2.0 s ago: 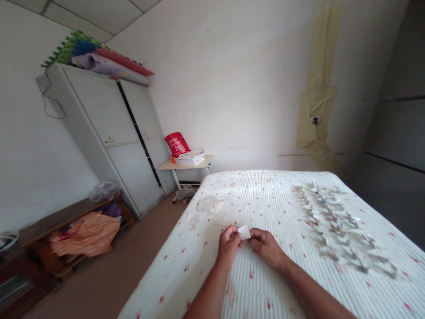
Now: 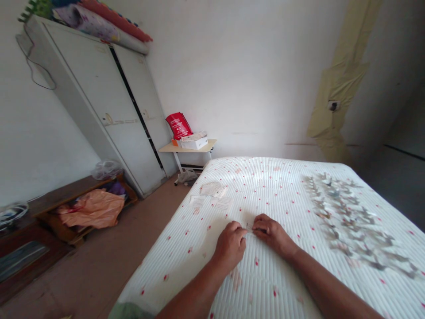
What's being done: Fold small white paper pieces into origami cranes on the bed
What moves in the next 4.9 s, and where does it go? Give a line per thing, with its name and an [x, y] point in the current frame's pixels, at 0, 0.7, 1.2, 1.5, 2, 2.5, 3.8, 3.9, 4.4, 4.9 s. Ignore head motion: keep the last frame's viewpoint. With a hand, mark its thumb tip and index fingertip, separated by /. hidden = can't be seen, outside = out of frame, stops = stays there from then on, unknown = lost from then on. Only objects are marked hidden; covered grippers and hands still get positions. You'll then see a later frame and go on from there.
left hand: [241, 240]/[249, 236] [244, 241]/[247, 244] [244, 244]/[246, 245] [244, 243]/[246, 244] [244, 243]/[247, 243] [245, 244]/[250, 241] [245, 245]/[248, 243] [245, 244]/[249, 242] [252, 244]/[250, 242] [250, 237]/[252, 239]
right hand: [256, 232]/[253, 235] [256, 234]/[254, 239] [255, 231]/[253, 235] [255, 231]/[252, 235] [256, 232]/[252, 232] [257, 231]/[255, 230] [261, 227]/[257, 227] [259, 228]/[257, 227] [262, 229]/[245, 224] [265, 227]/[257, 231]

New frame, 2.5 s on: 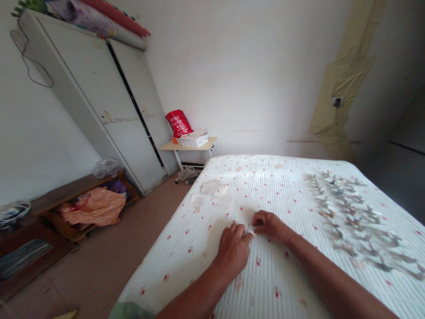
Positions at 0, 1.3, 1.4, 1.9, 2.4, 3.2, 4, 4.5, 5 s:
small white origami paper: [250, 229] [253, 229] [253, 230] [251, 228] [258, 230] [259, 232] [255, 232] stops
left hand: [246, 243]/[251, 240] [246, 244]/[250, 242] [246, 243]/[251, 241] [254, 243]/[251, 241] [252, 236]/[253, 238] [253, 240]/[255, 235] [251, 239]/[255, 238] [246, 238]/[253, 240] [247, 240]/[253, 241]
right hand: [259, 229]/[256, 229] [263, 226]/[259, 226] [260, 227]/[258, 225] [263, 228]/[246, 223] [266, 226]/[259, 230] [268, 235]/[257, 231] [261, 235]/[257, 239] [262, 232]/[260, 237] [261, 232]/[259, 233]

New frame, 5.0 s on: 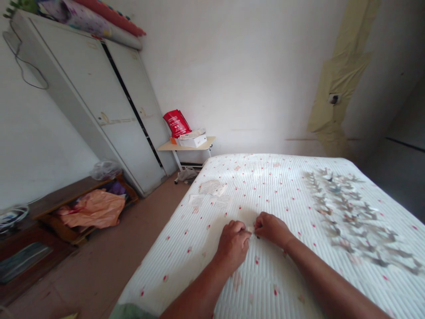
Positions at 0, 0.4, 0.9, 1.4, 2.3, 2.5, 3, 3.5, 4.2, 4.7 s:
left hand: [246, 238]/[252, 240] [246, 239]/[251, 240] [246, 239]/[251, 239] [247, 242]/[253, 235] [248, 245]/[253, 238] [249, 245]/[252, 240] [248, 245]/[253, 239] [250, 244]/[253, 238] [240, 236]/[244, 236] [249, 235]/[247, 234]

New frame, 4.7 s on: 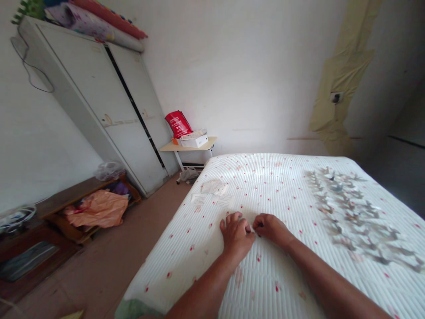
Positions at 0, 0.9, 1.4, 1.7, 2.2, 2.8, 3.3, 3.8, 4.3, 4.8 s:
left hand: [250, 234]/[248, 232] [248, 233]/[248, 232] [245, 235]/[247, 227] [245, 235]/[246, 227] [246, 235]/[247, 229] [246, 235]/[246, 230] [247, 232]/[249, 231] [249, 225]/[247, 232] [248, 237]/[250, 241] [247, 237]/[250, 241]

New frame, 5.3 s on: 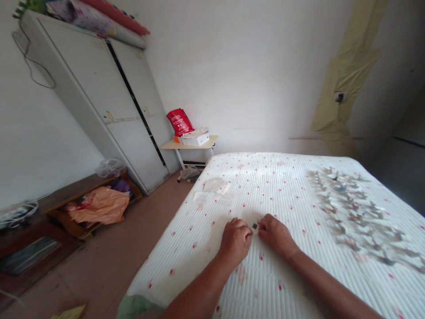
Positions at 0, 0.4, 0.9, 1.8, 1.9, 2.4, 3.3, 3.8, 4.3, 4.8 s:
left hand: [248, 235]/[253, 236] [251, 231]/[250, 234] [250, 231]/[250, 233] [250, 231]/[250, 233] [250, 231]/[250, 233] [247, 230]/[249, 231] [249, 232]/[258, 220] [250, 232]/[257, 225] [250, 230]/[255, 229] [245, 232]/[254, 229]
right hand: [264, 229]/[262, 234] [264, 228]/[262, 234] [268, 229]/[264, 232] [270, 231]/[263, 227] [267, 229]/[263, 227] [264, 231]/[262, 230] [273, 231]/[266, 233] [269, 235]/[262, 239] [268, 233]/[263, 238] [265, 232]/[258, 230]

